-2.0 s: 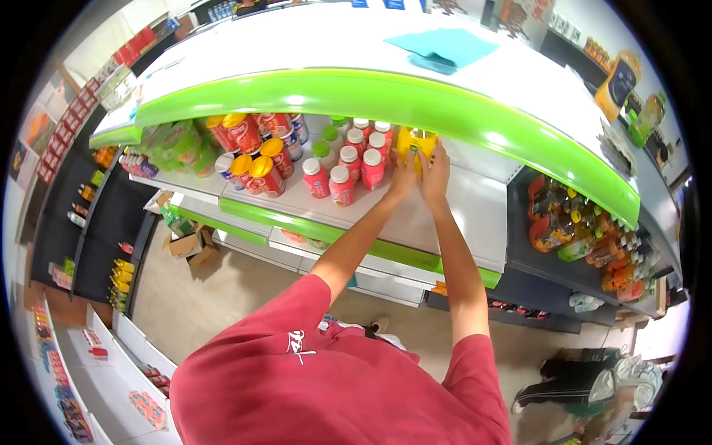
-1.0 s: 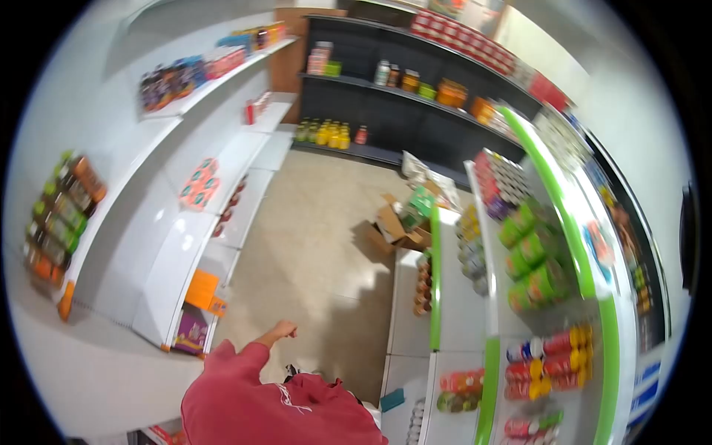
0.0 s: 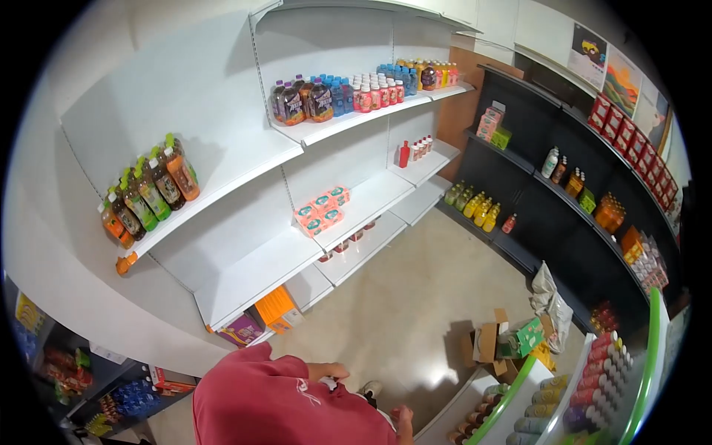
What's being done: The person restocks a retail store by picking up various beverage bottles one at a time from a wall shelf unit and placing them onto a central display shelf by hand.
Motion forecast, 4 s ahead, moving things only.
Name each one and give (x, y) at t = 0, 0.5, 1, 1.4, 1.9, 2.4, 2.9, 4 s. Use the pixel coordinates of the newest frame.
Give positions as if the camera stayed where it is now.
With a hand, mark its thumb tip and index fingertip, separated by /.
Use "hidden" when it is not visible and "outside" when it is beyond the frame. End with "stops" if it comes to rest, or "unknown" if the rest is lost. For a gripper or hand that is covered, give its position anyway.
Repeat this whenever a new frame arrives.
dark iced tea bottle with purple cap: (319, 102) (319, 102) (319, 102) (319, 102) (319, 101) (320, 104) (331, 113) (303, 304)
left hand: (347, 378)/(339, 383) (385, 319)/(382, 325) (350, 179)/(350, 184) (321, 106)/(308, 105) (328, 106)/(308, 106) (332, 107)/(311, 105) (345, 116)/(319, 103) (348, 244)/(361, 320)
right hand: (399, 405)/(395, 407) (402, 380)/(403, 379) (387, 250)/(387, 252) (341, 111)/(340, 105) (335, 104)/(336, 97) (337, 105)/(337, 101) (350, 100)/(325, 103) (268, 289)/(234, 338)

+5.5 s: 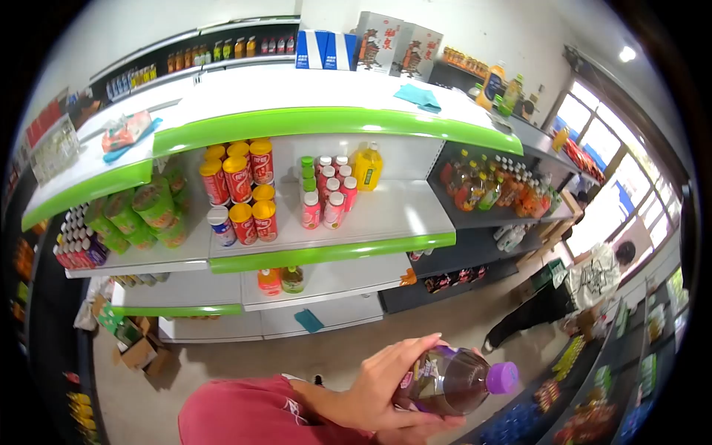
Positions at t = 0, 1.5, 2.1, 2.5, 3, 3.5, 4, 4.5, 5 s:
dark iced tea bottle with purple cap: (448, 382) (388, 196) (375, 183) (372, 178) (372, 180) (374, 182) (374, 182) hidden hidden
left hand: (436, 412)/(435, 335) (394, 201)/(376, 186) (380, 194)/(361, 186) (382, 195)/(362, 185) (390, 202)/(367, 184) (373, 309)/(369, 302) outside outside outside
right hand: (475, 401)/(471, 349) (392, 201)/(396, 186) (379, 188)/(388, 171) (376, 183)/(388, 166) (376, 184)/(382, 179) (362, 271)/(358, 270) (307, 371)/(309, 372) (234, 400)/(236, 400) (203, 406)/(205, 403)

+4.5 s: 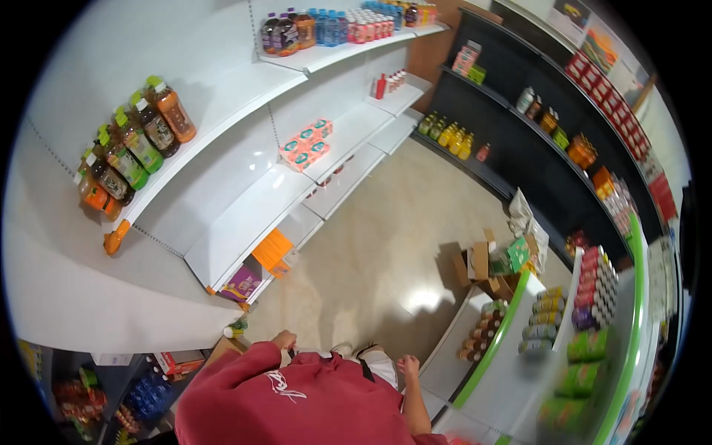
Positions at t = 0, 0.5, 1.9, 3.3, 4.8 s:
dark iced tea bottle with purple cap: (285, 37) (285, 37) (285, 33) (368, 21) (425, 179)
left hand: (297, 342)/(293, 346) (366, 283)/(363, 287) (294, 37)/(268, 35) (372, 23)/(356, 10) (438, 157)/(457, 209)
right hand: (404, 356)/(403, 354) (418, 316)/(418, 318) (298, 40)/(301, 30) (371, 16)/(349, 12) (457, 131)/(386, 184)

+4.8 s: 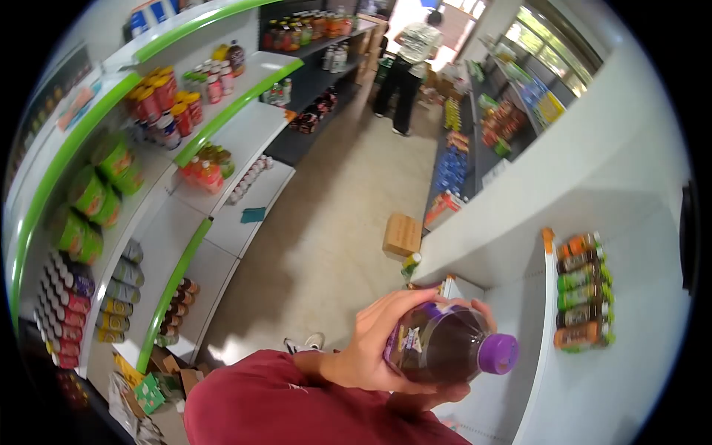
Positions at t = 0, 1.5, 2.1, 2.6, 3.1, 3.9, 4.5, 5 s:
dark iced tea bottle with purple cap: (443, 344) (358, 53) (287, 28) (265, 44) (253, 51) (249, 52) (246, 62) (249, 57)
left hand: (438, 381)/(434, 289) (365, 69)/(345, 49) (292, 27)/(277, 32) (267, 45)/(252, 51) (255, 53)/(238, 56) (252, 51)/(233, 58) (247, 67)/(235, 70) (252, 63)/(240, 64)
right hand: (470, 389)/(478, 305) (375, 49)/(370, 54) (298, 24)/(296, 29) (272, 39)/(263, 44) (257, 48)/(250, 52) (253, 49)/(251, 47) outside outside

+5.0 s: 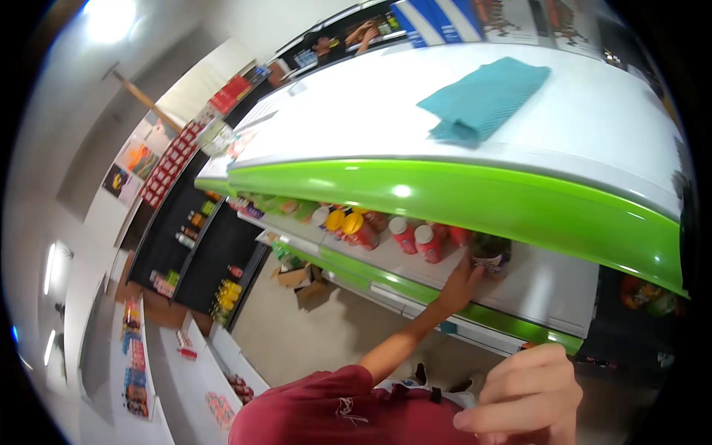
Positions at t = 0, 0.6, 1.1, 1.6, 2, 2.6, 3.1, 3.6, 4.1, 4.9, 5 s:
left hand: (481, 268)/(474, 245) (361, 370)/(363, 368) (314, 440)/(320, 439) (308, 398)/(314, 399) (283, 405)/(289, 408) (241, 381)/(245, 380) (164, 377)/(165, 376) (136, 392)/(135, 399) (137, 390)/(137, 399) (136, 389)/(134, 398) (135, 384)/(132, 394)

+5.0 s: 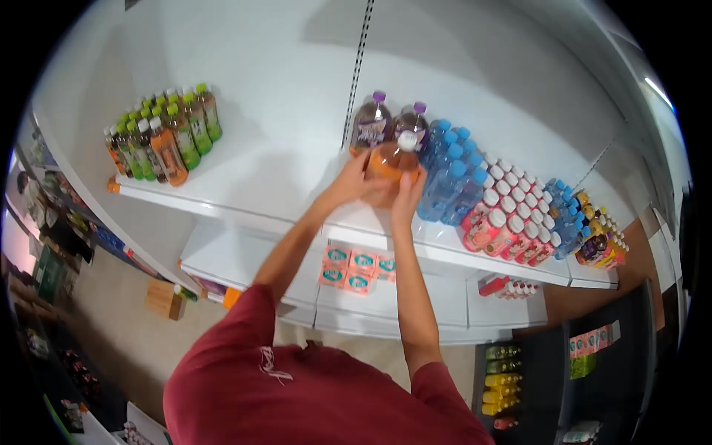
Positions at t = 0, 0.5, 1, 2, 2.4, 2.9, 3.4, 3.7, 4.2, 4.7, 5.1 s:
orange tea bottle with white cap: (390, 171) (393, 301) (427, 352) (74, 413) hidden hidden hidden hidden hidden hidden hidden
left hand: (391, 184)/(382, 148) (397, 339)/(376, 256) (431, 404)/(391, 325) unknown
right hand: (404, 174)/(415, 162) (430, 325)/(403, 257) (393, 367)/(355, 298) unknown

